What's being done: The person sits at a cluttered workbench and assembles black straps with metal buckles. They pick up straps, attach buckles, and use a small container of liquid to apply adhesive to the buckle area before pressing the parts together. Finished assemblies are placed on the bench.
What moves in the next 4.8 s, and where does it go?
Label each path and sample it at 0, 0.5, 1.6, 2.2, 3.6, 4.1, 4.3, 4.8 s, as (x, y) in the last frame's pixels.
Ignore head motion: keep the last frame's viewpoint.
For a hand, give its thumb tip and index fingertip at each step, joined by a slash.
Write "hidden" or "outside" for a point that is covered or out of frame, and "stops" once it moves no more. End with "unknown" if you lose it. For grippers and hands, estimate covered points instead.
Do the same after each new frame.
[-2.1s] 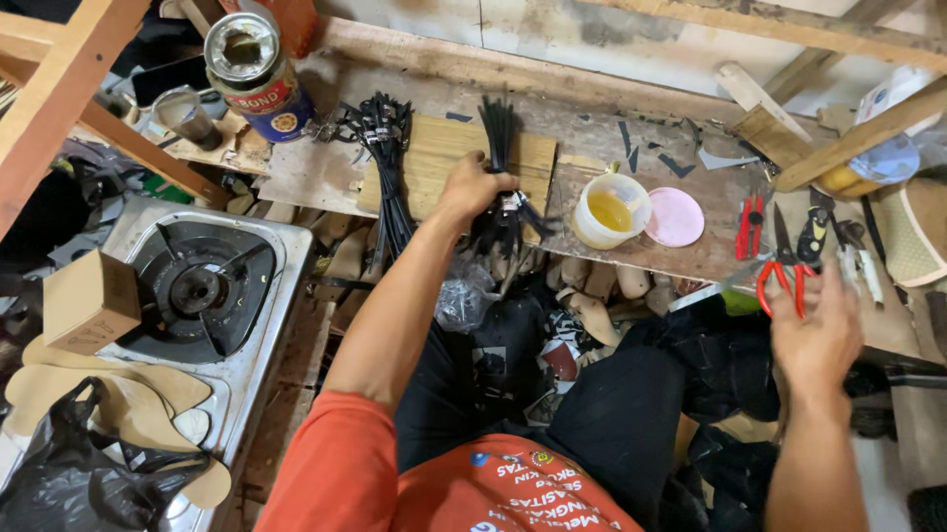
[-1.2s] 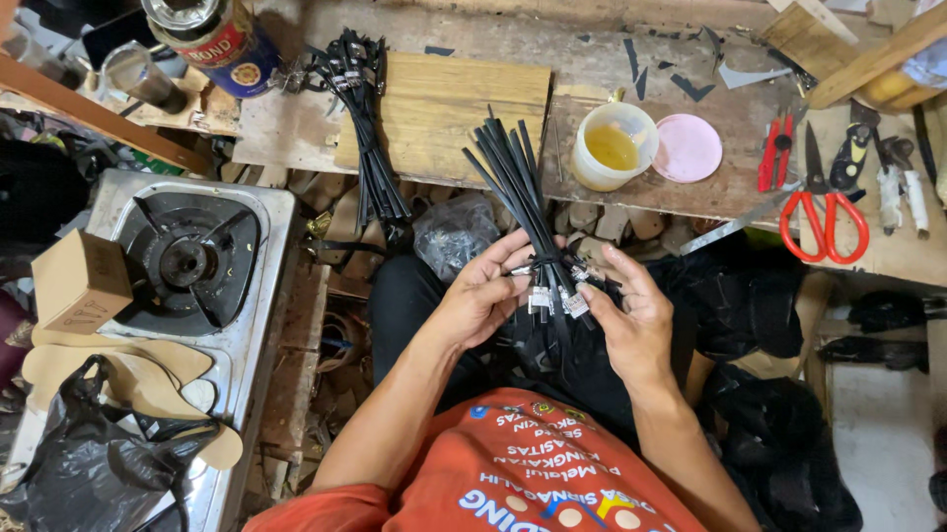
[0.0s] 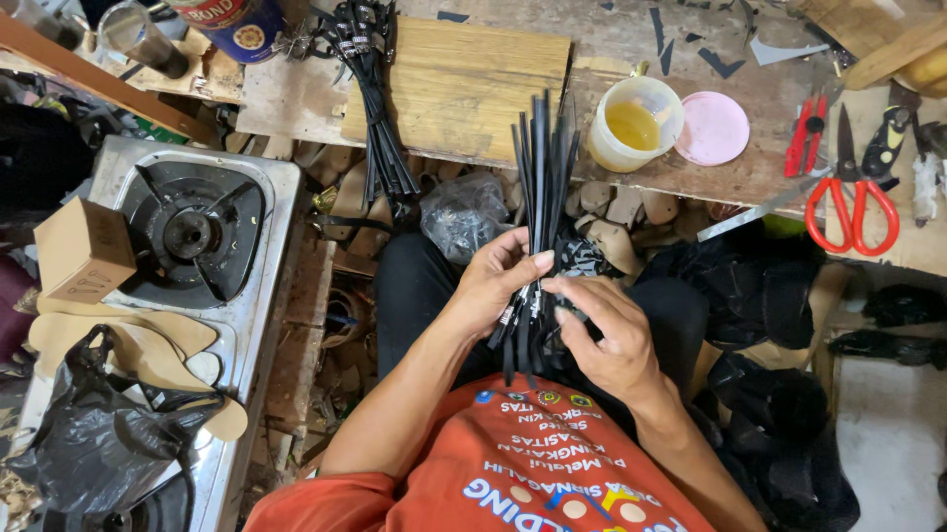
bundle of black straps with buckles: (539, 254) (550, 251) (545, 243) (503, 113) (493, 94) (493, 94) (493, 94) (508, 95)
left hand: (547, 256)/(552, 243) (551, 254)/(556, 243) (538, 240)/(548, 228) (509, 103)/(502, 87) (504, 211)/(507, 256) (513, 225)/(527, 246) (458, 140)/(454, 119) (507, 93)/(490, 60)
right hand: (560, 311)/(559, 278) (555, 304)/(582, 239) (570, 298)/(585, 249) (590, 286)/(605, 243) (584, 286)/(602, 247) (582, 291)/(592, 256) (573, 302)/(577, 267) (553, 315)/(553, 282)

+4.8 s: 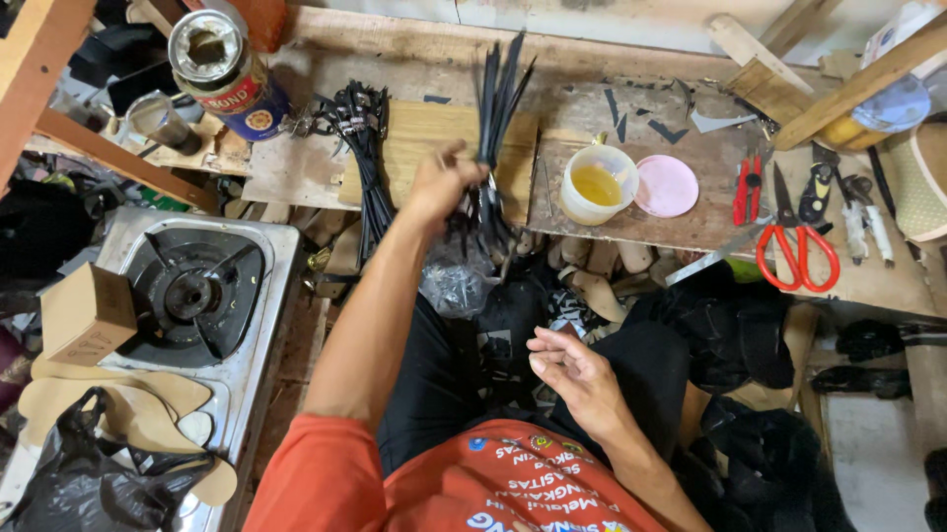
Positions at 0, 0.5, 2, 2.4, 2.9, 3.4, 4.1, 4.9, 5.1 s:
bundle of black straps with buckles: (485, 166) (537, 244) (554, 280) (554, 281) (554, 274) (559, 284) (598, 326) (462, 150) (462, 150)
left hand: (484, 164)/(468, 136) (550, 269)/(542, 245) (540, 323)/(543, 269) (548, 327)/(543, 264) (544, 330)/(536, 274) (537, 330)/(533, 281) (569, 363)/(589, 323) (437, 162)/(430, 144) (419, 169)/(410, 149)
right hand: (538, 365)/(536, 333) (566, 271)/(603, 221) (571, 299)/(599, 253) (557, 312)/(583, 269) (553, 306)/(559, 278) (547, 316)/(558, 268) (661, 281)/(771, 258) (606, 347)/(619, 319) (583, 358)/(589, 334)

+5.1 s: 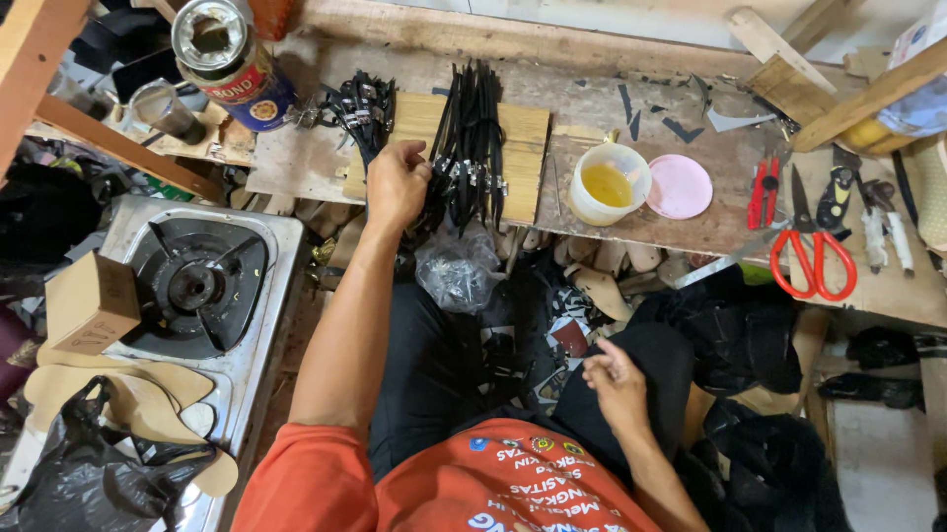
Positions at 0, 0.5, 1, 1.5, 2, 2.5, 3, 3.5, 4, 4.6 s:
tied bundle of black straps with buckles: (365, 136) (365, 136) (365, 136) (365, 136) (365, 136) (371, 157) (411, 225) (512, 320) (520, 329) (524, 332)
single black strap with buckle: hidden hidden (391, 111) (562, 277) (524, 331) (560, 346) (559, 346) (551, 353) stops
left hand: (426, 163)/(417, 142) (416, 143)/(411, 132) (376, 117)/(376, 91) (530, 288)/(542, 253) (512, 287)/(543, 265) (389, 136)/(335, 117) (422, 249)/(408, 212) (521, 344)/(515, 304) (514, 330)/(528, 313) (517, 336)/(526, 320)
right hand: (588, 359)/(595, 335) (567, 366)/(571, 344) (559, 369)/(561, 345) (554, 329)/(552, 313) (533, 332)/(533, 315) (561, 325)/(583, 275) (564, 317)/(583, 273) (555, 321)/(577, 282) stops

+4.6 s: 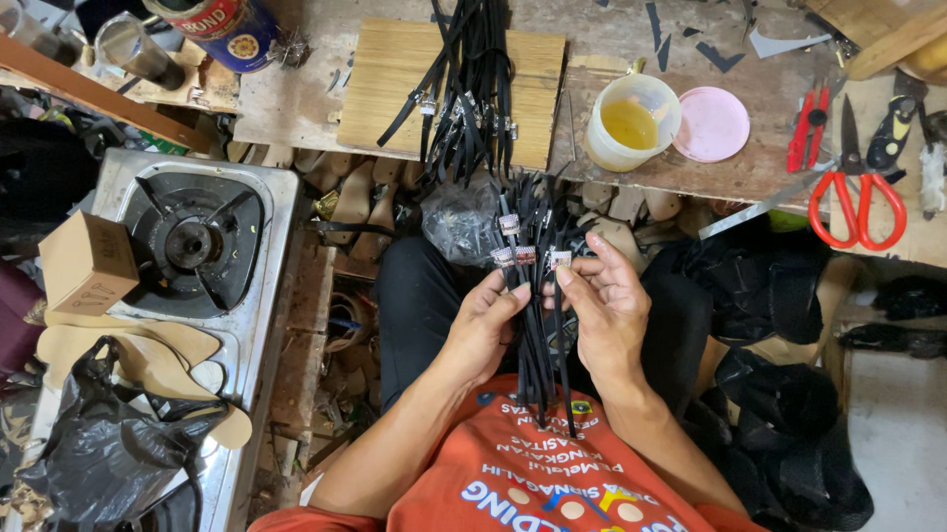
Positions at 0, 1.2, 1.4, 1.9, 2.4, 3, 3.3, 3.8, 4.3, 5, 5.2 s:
tied bundle of black straps with buckles: (533, 288) (532, 294) (533, 293) (533, 295) (481, 250) (343, 95) (352, 100) stops
single black strap with buckle: (559, 310) (560, 314) (560, 314) (559, 316) (576, 307) (578, 311) (576, 306) (561, 317) (522, 299) (517, 273) (521, 276)
red utility knife: (809, 127) (809, 127) (809, 127) (809, 127) (809, 127) (809, 127) (809, 127) (809, 127) (810, 125) (922, 157) (929, 175)
left hand: (525, 290)/(535, 273) (529, 299)/(541, 279) (531, 301)/(541, 281) (534, 310)/(541, 282) (501, 273)/(495, 241) (344, 82)/(325, 65) (496, 258)/(509, 216) (547, 327)/(572, 313) (522, 293)/(528, 274) (512, 264)/(526, 251) (513, 266)/(523, 252)
right hand: (563, 275)/(587, 235) (567, 279)/(589, 241) (566, 279)/(588, 241) (566, 281)/(587, 243) (592, 276)/(621, 236) (594, 281)/(619, 245) (593, 275)/(616, 239) (671, 229)/(697, 196) (788, 148)/(823, 100) (875, 191)/(926, 162) (723, 213)/(742, 197)

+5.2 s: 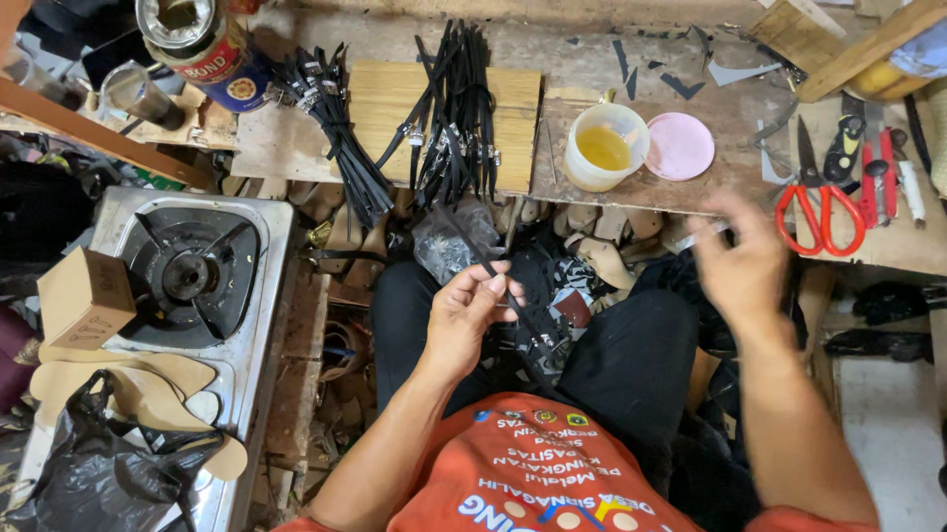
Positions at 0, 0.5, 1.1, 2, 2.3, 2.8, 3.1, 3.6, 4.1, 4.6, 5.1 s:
single black strap with buckle: (506, 293) (552, 305) (562, 302) (545, 298) (542, 296) (538, 291) (538, 288) (536, 270) (530, 274) (534, 277) (556, 293)
left hand: (497, 283)/(507, 269) (525, 333)/(545, 312) (503, 325)/(501, 304) (492, 325)/(497, 298) (504, 328)/(502, 311) (501, 320)/(508, 310) (491, 325)/(497, 303) (487, 316)/(493, 308) (482, 315)/(479, 291) (482, 312)/(483, 304) (478, 312)/(469, 276)
right hand: (696, 225)/(713, 209) (558, 291)/(556, 258) (559, 275)/(579, 225) (542, 269)/(564, 218) (541, 269)/(560, 220) (537, 265)/(556, 216) (541, 261)/(568, 210) (576, 244)/(635, 201) (577, 246)/(631, 204) (577, 249)/(613, 202) (581, 257)/(614, 204)

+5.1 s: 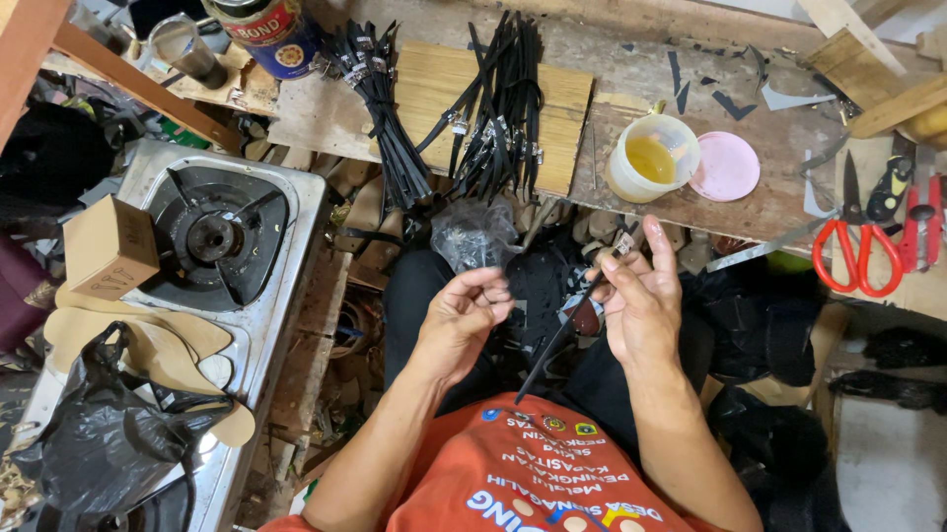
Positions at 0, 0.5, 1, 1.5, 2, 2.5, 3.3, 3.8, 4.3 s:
single black strap with buckle: (580, 300) (575, 301) (568, 297) (545, 275) (614, 292) (627, 310) (588, 279) (551, 281) (552, 294)
left hand: (500, 309)/(495, 273) (502, 310)/(500, 295) (503, 268)/(506, 256) (563, 239)/(585, 229) (610, 333)/(617, 304) (609, 346)/(634, 308) (595, 311)/(615, 283) (527, 246)/(562, 253) (540, 251)/(570, 266)
right hand: (611, 267)/(649, 217) (599, 269)/(632, 220) (585, 268)/(616, 217) (569, 281)/(620, 213) (649, 249)/(632, 194) (656, 252)/(634, 204) (641, 233)/(620, 197) (618, 255)/(641, 205) (622, 248)/(646, 221)

